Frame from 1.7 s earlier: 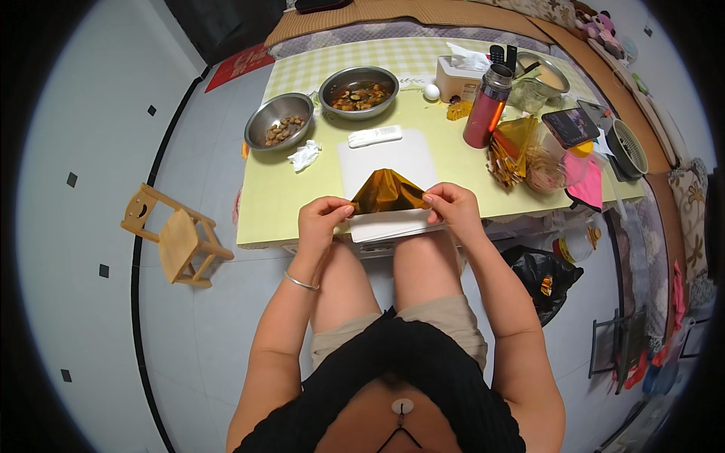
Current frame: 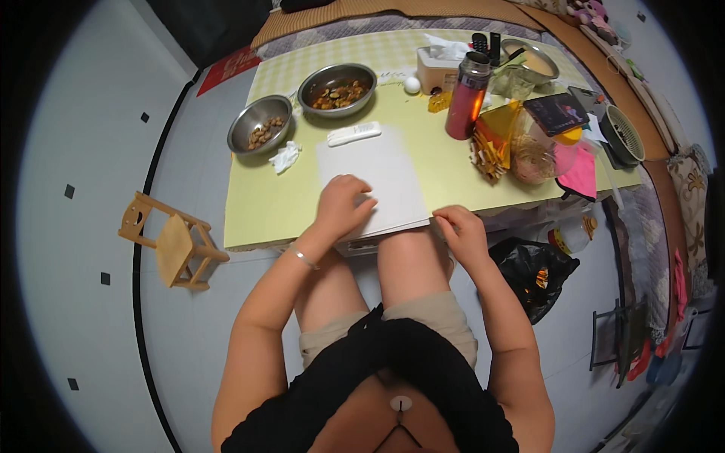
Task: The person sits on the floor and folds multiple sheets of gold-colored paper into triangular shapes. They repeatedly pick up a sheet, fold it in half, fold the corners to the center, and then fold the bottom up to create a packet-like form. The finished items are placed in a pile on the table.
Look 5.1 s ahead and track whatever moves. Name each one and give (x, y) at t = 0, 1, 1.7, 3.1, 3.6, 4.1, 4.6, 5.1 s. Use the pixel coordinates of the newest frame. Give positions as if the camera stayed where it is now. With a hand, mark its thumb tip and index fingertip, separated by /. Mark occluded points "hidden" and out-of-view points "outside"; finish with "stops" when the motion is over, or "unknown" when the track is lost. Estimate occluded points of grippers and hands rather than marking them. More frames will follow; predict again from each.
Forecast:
gold foil paper sheet: (383, 183) (366, 180) (374, 188) (366, 167) (363, 171) stops
left hand: (375, 203)/(370, 193) (347, 232)/(345, 213) (335, 197)/(334, 199) (365, 210)/(368, 184) (333, 185)/(326, 165) (337, 178)/(326, 162) (329, 170)/(327, 166) (327, 176)/(327, 180)
right hand: (439, 219)/(437, 213) (414, 204)/(412, 197) (409, 189)/(410, 179) (387, 176)/(390, 157) (399, 164)/(397, 148) (401, 162)/(411, 145) (401, 160)/(409, 144) (401, 151)/(403, 159)

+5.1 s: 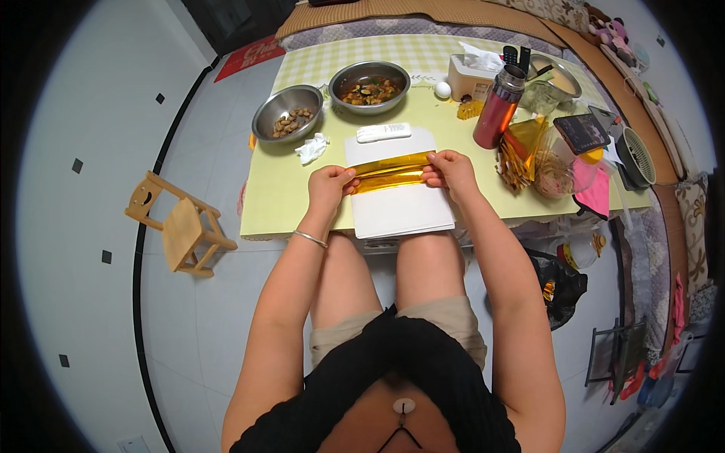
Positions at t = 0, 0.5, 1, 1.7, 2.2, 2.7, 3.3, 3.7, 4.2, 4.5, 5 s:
gold foil paper sheet: (391, 172) (394, 182) (403, 180) (392, 182) (396, 182) (409, 178) (394, 190) (392, 182) (391, 195) (388, 189) (397, 188)
left hand: (353, 171)/(353, 176) (357, 187)/(347, 192) (374, 187)/(385, 174) (386, 216)/(369, 173) (397, 203)/(381, 195) (397, 173)/(396, 173) (357, 181)/(375, 179) (396, 248)/(392, 218) (367, 198)/(363, 196) (358, 192)/(348, 183) (411, 236)/(394, 189)
right hand: (429, 154)/(430, 162) (430, 170)/(434, 180) (427, 173)/(434, 164) (424, 189)/(423, 170) (424, 183)/(426, 180) (422, 172)/(423, 172) (436, 184)/(432, 155) (425, 228)/(426, 225) (416, 189)/(421, 187) (413, 179)/(423, 178) (414, 177)/(424, 177)

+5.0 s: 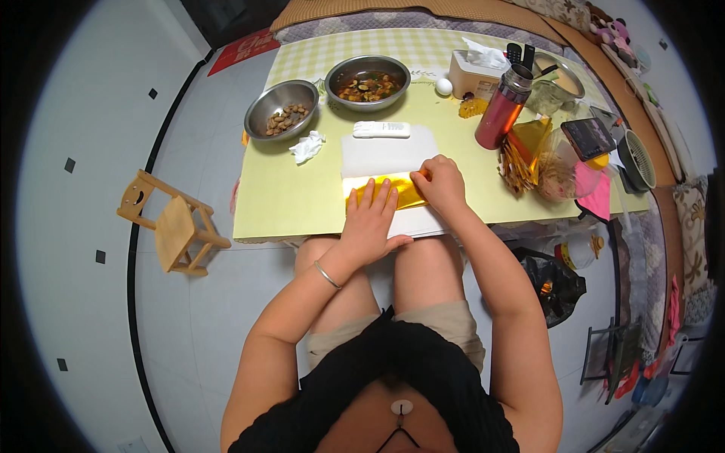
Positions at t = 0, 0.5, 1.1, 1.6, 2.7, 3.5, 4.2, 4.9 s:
gold foil paper sheet: (395, 189) (392, 189) (387, 192) (391, 187) (388, 175) (385, 174) (383, 174) (378, 189)
left hand: (410, 239)/(393, 190) (410, 239)/(388, 192) (392, 239)/(362, 190) (402, 251)/(400, 202) (409, 202)/(404, 200) (395, 191)/(388, 196) (395, 188)/(387, 191) (352, 204)/(360, 193)
right hand: (413, 177)/(424, 178) (409, 178)/(423, 172) (411, 219)/(416, 178) (415, 219)/(418, 180) (424, 199)/(424, 198) (416, 179)/(425, 181) (398, 219)/(403, 180) (403, 232)/(390, 207)

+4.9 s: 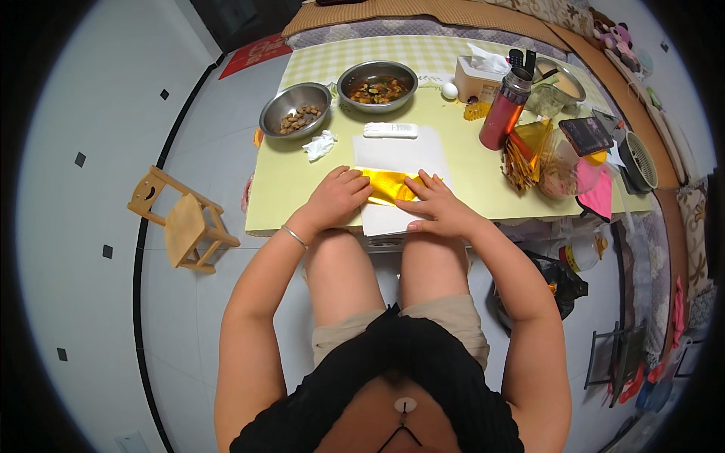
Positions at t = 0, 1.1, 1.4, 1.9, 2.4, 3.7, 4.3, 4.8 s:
gold foil paper sheet: (387, 186) (397, 195) (394, 196) (392, 197) (406, 191) (415, 195) stops
left hand: (362, 200)/(371, 189) (379, 194)/(377, 173) (380, 192)/(378, 173) (378, 207)/(376, 199) (383, 188)/(382, 176) (388, 202)/(400, 166) (391, 201)/(406, 164) (392, 204)/(409, 173)
right hand: (411, 227)/(399, 204) (405, 206)/(409, 201) (405, 204)/(395, 187) (406, 205)/(396, 186) (427, 180)/(420, 156) (435, 172)/(430, 167) (444, 184)/(437, 174) (447, 181)/(446, 176)

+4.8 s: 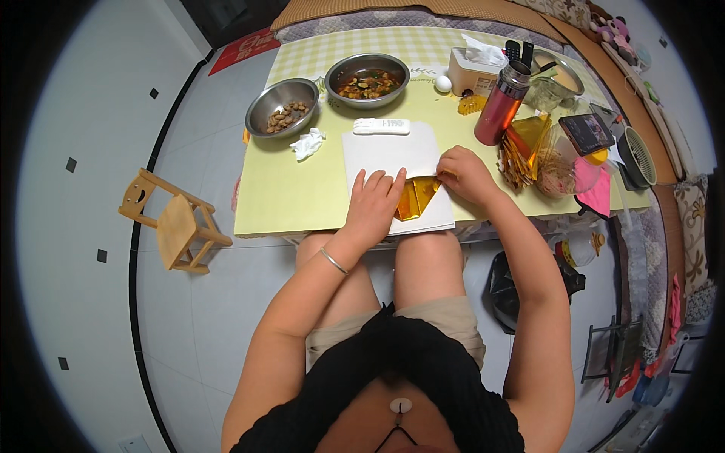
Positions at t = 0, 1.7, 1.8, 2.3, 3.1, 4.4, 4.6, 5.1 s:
gold foil paper sheet: (412, 196) (399, 218) (400, 219) (404, 189) (400, 188) (490, 157) (488, 156) (524, 140)
left hand: (383, 203)/(400, 172) (370, 225)/(374, 203) (368, 227)/(373, 207) (356, 201)/(355, 198) (355, 201)/(355, 194) (479, 171)/(476, 172) (486, 170)/(483, 171) (509, 151)/(507, 154)
right hand: (441, 178)/(440, 173) (429, 227)/(427, 200) (431, 227)/(428, 203) (442, 198)/(447, 193) (450, 194)/(446, 187) (539, 224)/(531, 217) (542, 242)/(536, 236) (516, 261)/(510, 255)

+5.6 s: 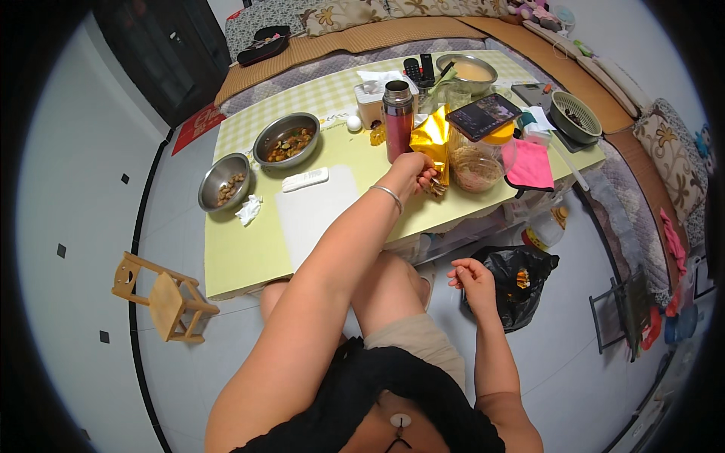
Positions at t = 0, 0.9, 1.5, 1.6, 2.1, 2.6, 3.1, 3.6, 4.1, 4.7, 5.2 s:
gold foil paper sheet: (314, 213) (314, 213) (314, 213) (314, 213) (306, 225) (304, 220) (313, 220) (315, 214) (314, 226) (316, 223) (311, 214)
left hand: (434, 162)/(429, 168) (433, 164)/(446, 154) (326, 261)/(323, 239) (321, 273)/(316, 249) (318, 274)/(311, 253) (315, 266)/(311, 254) (299, 238)/(295, 241) (299, 230)/(295, 237) (291, 230)/(293, 243) (293, 235)/(292, 237) (294, 228)/(285, 225)
right hand: (459, 268)/(453, 264) (421, 296)/(415, 289) (389, 253)/(386, 248) (383, 249)/(380, 242) (372, 250)/(366, 234) (367, 240)/(367, 230) (365, 212)/(371, 212) (361, 205)/(368, 207) (363, 213)/(370, 213) (354, 204)/(363, 211) (360, 202)/(370, 208)

